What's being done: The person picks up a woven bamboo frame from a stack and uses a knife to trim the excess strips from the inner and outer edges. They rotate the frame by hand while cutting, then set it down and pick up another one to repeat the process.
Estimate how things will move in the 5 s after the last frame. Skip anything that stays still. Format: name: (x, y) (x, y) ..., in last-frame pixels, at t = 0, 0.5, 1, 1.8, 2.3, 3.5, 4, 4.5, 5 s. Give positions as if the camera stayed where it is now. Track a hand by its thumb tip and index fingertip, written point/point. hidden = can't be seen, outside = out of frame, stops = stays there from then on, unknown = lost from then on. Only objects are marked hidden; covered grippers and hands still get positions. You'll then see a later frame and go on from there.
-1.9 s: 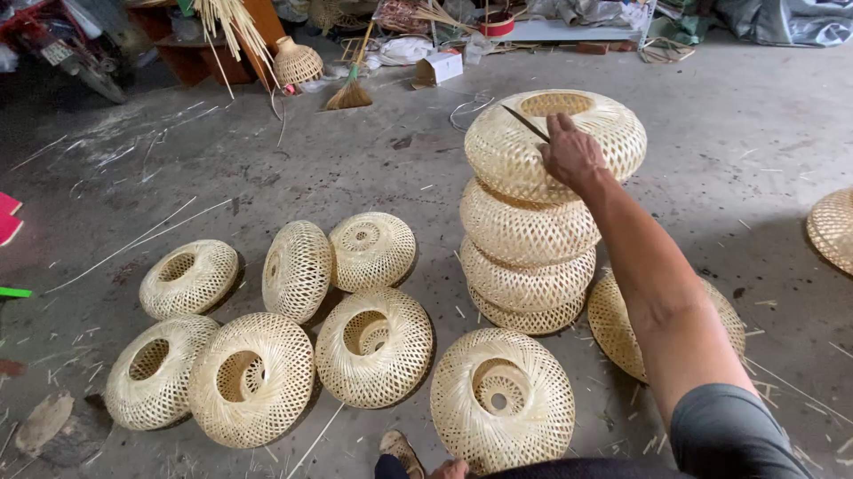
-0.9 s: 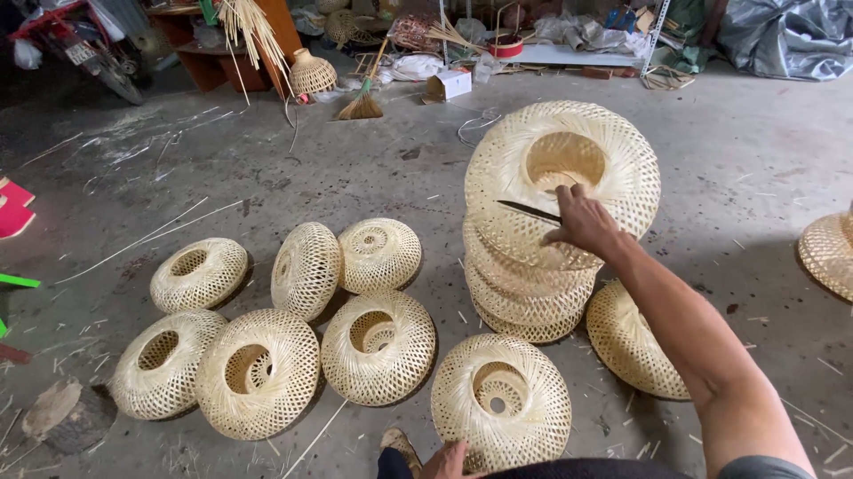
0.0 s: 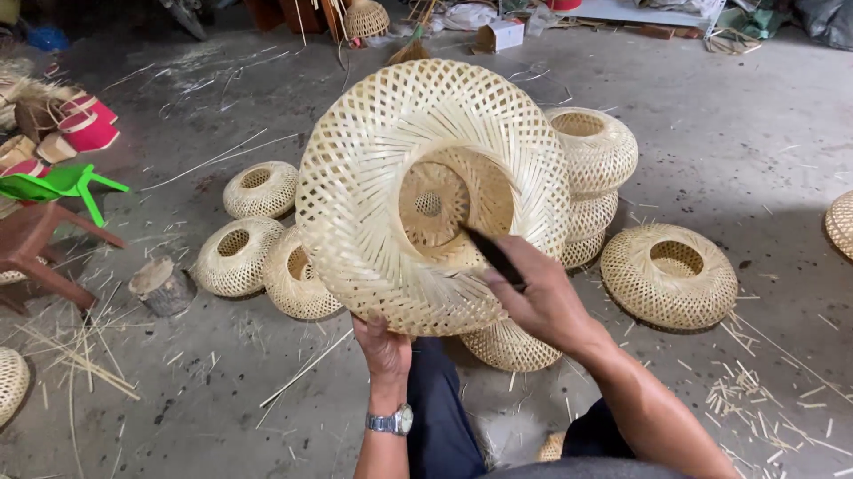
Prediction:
round woven bamboo frame: (433, 197) (437, 205) (449, 207) (421, 223) (435, 257) (433, 262) (429, 266) (406, 254) (398, 252)
dark-bladed knife with wooden handle: (504, 265) (484, 265) (494, 259) (619, 222) (555, 292) (559, 297) (553, 307) (523, 314) (501, 310)
left hand: (377, 316)/(365, 276) (387, 313)/(364, 273) (390, 311)/(365, 269) (359, 320)/(353, 284) (373, 345)/(381, 320) (437, 331)/(420, 331) (454, 241)/(449, 218) (452, 249)/(449, 226) (455, 255)/(455, 237)
right hand: (477, 284)/(481, 240) (470, 289)/(471, 262) (478, 288)/(488, 286) (576, 222)/(583, 216) (526, 294)/(531, 300) (524, 311)/(541, 267) (541, 312)/(541, 314) (524, 326)/(525, 295) (495, 327)/(502, 269)

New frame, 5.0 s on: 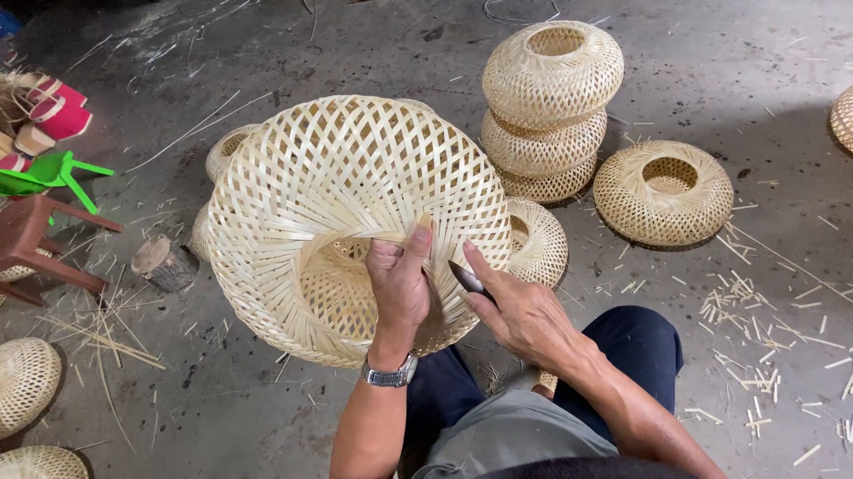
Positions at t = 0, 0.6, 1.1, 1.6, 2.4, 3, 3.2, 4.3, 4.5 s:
round woven bamboo frame: (360, 232) (366, 236) (364, 236) (349, 239) (357, 251) (360, 255) (358, 256) (389, 261) (389, 259)
dark-bladed knife with wooden handle: (475, 285) (527, 271) (507, 276) (487, 276) (577, 299) (520, 271) (512, 263) (497, 263) (497, 263)
left hand: (421, 230)/(421, 211) (411, 237)/(408, 213) (385, 231)/(371, 197) (386, 241)/(375, 210) (363, 247)/(351, 216) (356, 259)/(342, 221) (364, 258)/(352, 226) (385, 252)/(386, 225) (385, 252)/(388, 227)
right hand: (469, 303)/(472, 242) (510, 249)/(507, 212) (501, 285)/(510, 233) (478, 287)/(485, 228) (590, 222)/(602, 190) (498, 270)/(505, 234) (483, 266)/(488, 230) (459, 308)/(444, 258) (460, 307)/(445, 259)

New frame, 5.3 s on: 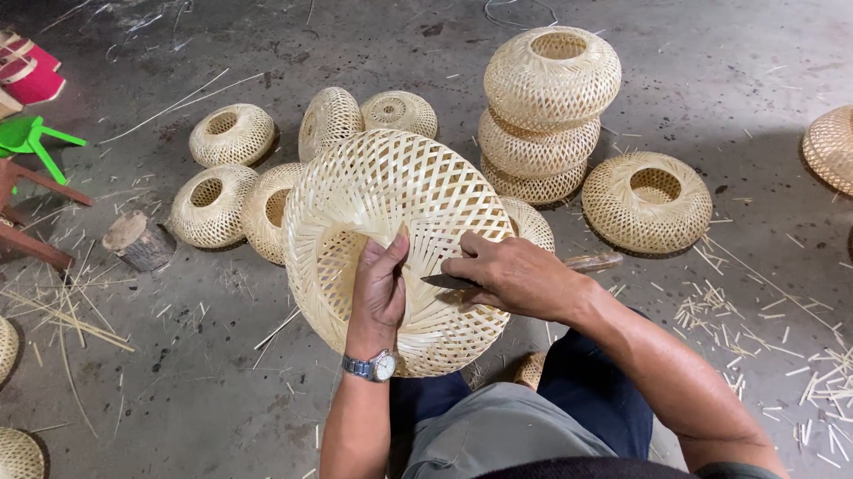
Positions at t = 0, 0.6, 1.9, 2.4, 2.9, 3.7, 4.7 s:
round woven bamboo frame: (399, 251) (372, 219) (394, 218) (416, 233) (418, 235) (396, 217) (412, 231)
dark-bladed knife with wooden handle: (500, 275) (537, 279) (543, 261) (511, 273) (514, 273) (550, 262) (556, 264)
left hand: (400, 238)/(402, 212) (399, 233)/(396, 201) (430, 252)/(404, 207) (436, 251)/(422, 211) (441, 250)/(428, 214) (432, 246)/(414, 206) (431, 279)/(422, 238)
right hand: (462, 307)/(450, 271) (503, 245)/(512, 216) (501, 247)/(519, 217) (484, 297)/(480, 257) (486, 296)/(485, 258) (517, 262)/(533, 221) (500, 256)/(515, 215)

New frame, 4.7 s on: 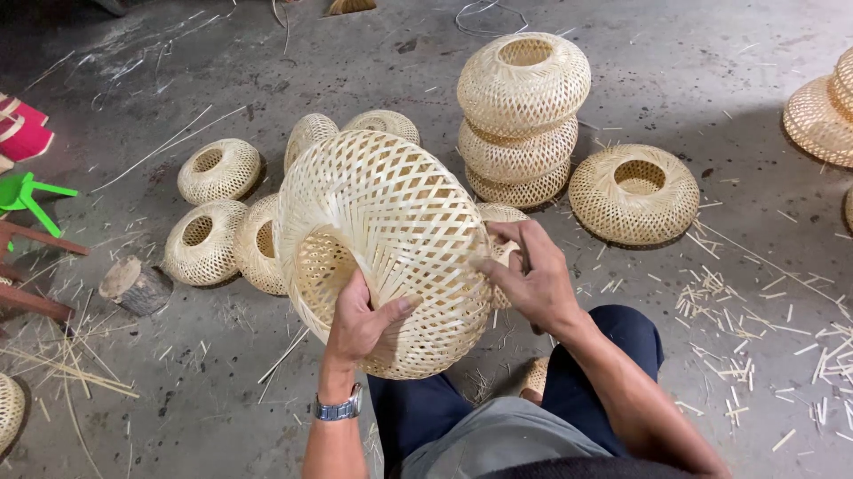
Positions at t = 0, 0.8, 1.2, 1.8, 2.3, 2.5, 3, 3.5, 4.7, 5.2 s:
round woven bamboo frame: (384, 253) (379, 247) (373, 257) (372, 260) (370, 263) (381, 259) (380, 262) (375, 262) (375, 254) (367, 226)
dark-bladed knife with wooden handle: (528, 273) (523, 288) (489, 295) (485, 295) (482, 299) (507, 292) (499, 282) (510, 263) (501, 279) (529, 293)
left hand: (406, 299)/(396, 258) (406, 262)/(406, 238) (414, 266)/(412, 241) (404, 270)/(414, 254) (421, 276)/(418, 256) (421, 274)/(416, 250) (405, 271)/(404, 239) (402, 275)/(409, 246) (398, 269)/(414, 240) (398, 268)/(405, 238)
right hand: (472, 269)/(485, 227) (479, 268)/(498, 223) (454, 300)/(455, 271) (448, 305)/(449, 274) (450, 307)/(449, 279) (475, 284)/(476, 269) (474, 273)/(474, 255) (472, 276)/(457, 251) (491, 293)/(462, 258) (499, 254)/(489, 228)

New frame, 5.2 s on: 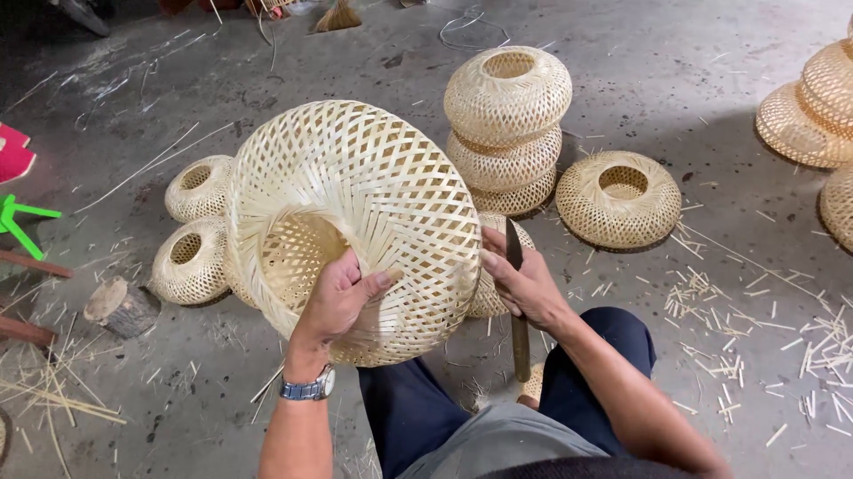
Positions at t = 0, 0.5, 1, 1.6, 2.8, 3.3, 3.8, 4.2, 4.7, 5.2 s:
round woven bamboo frame: (355, 233) (357, 235) (354, 237) (367, 252) (356, 217) (370, 246) (371, 246) (372, 248) (369, 244) (360, 234)
dark-bladed knife with wooden handle: (517, 295) (516, 279) (509, 293) (501, 296) (512, 290) (507, 278) (499, 283) (495, 288) (492, 289) (516, 280)
left hand: (386, 274)/(394, 245) (392, 286)/(400, 256) (389, 296)/(400, 268) (385, 287)/(395, 259) (384, 288)/(395, 257) (370, 242)/(363, 216) (360, 240)/(360, 213) (361, 240)/(358, 212) (372, 246)/(367, 214) (367, 254)/(359, 225)
right hand: (486, 257)/(476, 232) (473, 273)/(482, 246) (475, 295)/(479, 261) (468, 300)/(468, 265) (466, 296)/(484, 219) (468, 272)/(473, 240) (468, 283)/(469, 255) (468, 285)/(469, 261) (458, 292)/(458, 259) (472, 262)/(484, 229)

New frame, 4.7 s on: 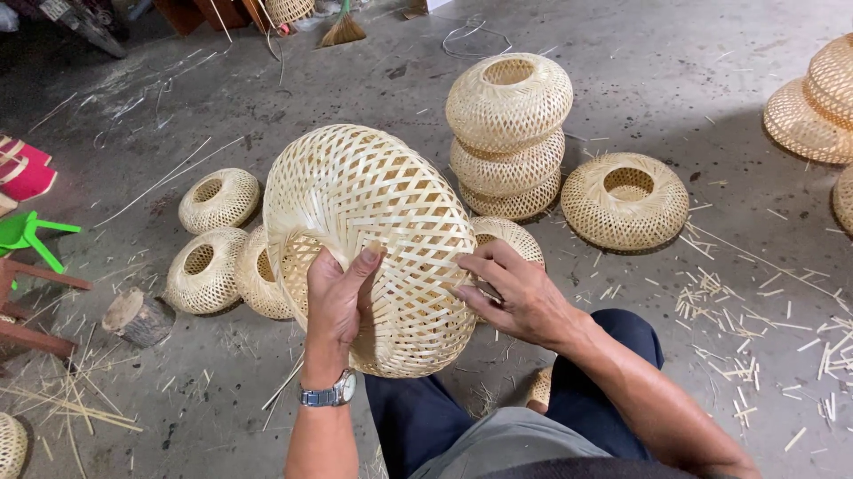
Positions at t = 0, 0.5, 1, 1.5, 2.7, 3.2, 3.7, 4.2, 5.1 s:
round woven bamboo frame: (371, 250) (362, 241) (343, 238) (347, 256) (375, 269) (372, 265) (352, 250) (354, 250) (364, 256)
dark-bladed knife with wooden handle: (493, 291) (518, 282) (499, 291) (487, 285) (477, 276) (497, 279) (511, 265) (491, 273) (491, 259)
left hand: (374, 252)/(369, 221) (369, 260)/(361, 232) (374, 280)/(363, 249) (394, 294)/(383, 265) (370, 261)/(362, 242) (368, 262)/(358, 241) (371, 265)/(360, 240) (375, 269)/(359, 243) (362, 285)/(352, 256)
right hand: (460, 295)/(459, 262) (473, 265)/(485, 233) (455, 271)/(462, 230) (430, 279)/(448, 233) (454, 309)/(441, 263) (459, 305)/(450, 258) (465, 270)/(472, 235) (447, 287)/(453, 264) (480, 266)/(473, 216)

